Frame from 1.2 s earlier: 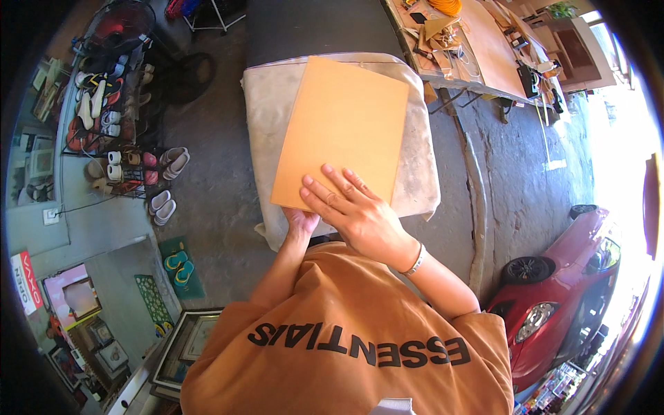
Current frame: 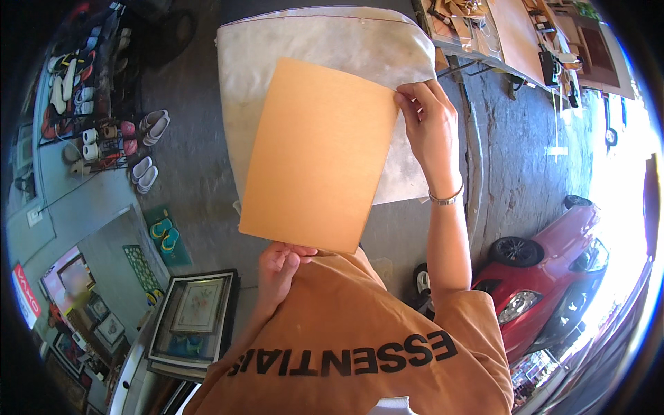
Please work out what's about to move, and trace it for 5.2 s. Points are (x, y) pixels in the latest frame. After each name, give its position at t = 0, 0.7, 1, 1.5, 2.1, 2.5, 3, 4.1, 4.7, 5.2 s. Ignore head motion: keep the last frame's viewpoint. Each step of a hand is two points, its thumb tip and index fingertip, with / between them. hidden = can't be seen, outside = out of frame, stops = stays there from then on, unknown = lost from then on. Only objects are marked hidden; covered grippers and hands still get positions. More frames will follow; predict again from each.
tan protective paper: (320, 156) (316, 165) (315, 153) (313, 154) (304, 154) (297, 164) (298, 190) (286, 214) (259, 302) (271, 339)
left hand: (295, 254)/(303, 246) (328, 267)/(328, 274) (369, 264)/(371, 194) (357, 251)/(370, 188) (356, 249)/(363, 200) (353, 253)/(355, 203) (354, 249)/(347, 215) (308, 230)/(303, 220) (292, 233)/(289, 219) (290, 244)/(283, 226)
right hand: (402, 99)/(405, 93) (391, 114)/(412, 110) (383, 101)/(403, 103) (374, 138)/(379, 131) (342, 179)/(351, 170) (340, 201)/(349, 192) (334, 257)/(346, 250) (331, 256)/(295, 241) (301, 337)/(270, 333) (318, 369)/(296, 370)

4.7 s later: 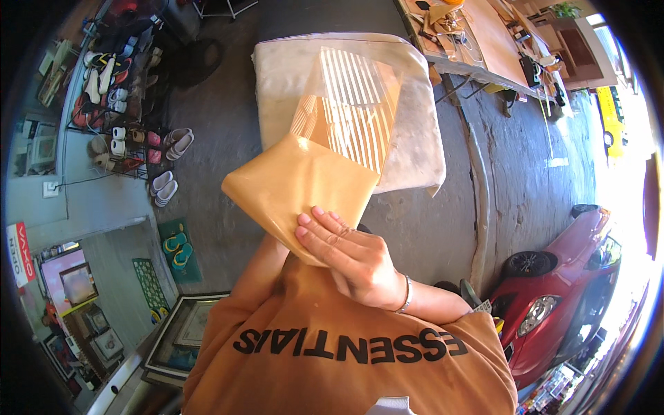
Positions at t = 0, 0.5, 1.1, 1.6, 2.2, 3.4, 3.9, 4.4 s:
clear acrylic sheet with tan backing: (340, 127) (339, 130) (342, 119) (342, 121) (323, 137) (341, 139) (341, 136) (366, 133)
tan protective paper: (299, 195) (308, 226) (423, 289) (477, 142) (474, 44) hidden hidden hidden
left hand: (321, 190)/(319, 176) (317, 203)/(312, 186) (319, 196)/(314, 185) (326, 193)/(325, 198) (333, 201)/(324, 196) (325, 199)/(294, 194) (318, 174)/(295, 166) (305, 143)/(295, 141)
right hand: (334, 250)/(306, 227) (354, 279)/(332, 267) (480, 258)/(477, 244) (491, 155)/(494, 148) (478, 57)/(481, 48) (400, 106)/(393, 100) (392, 103)/(388, 99) (416, 99)/(418, 104)

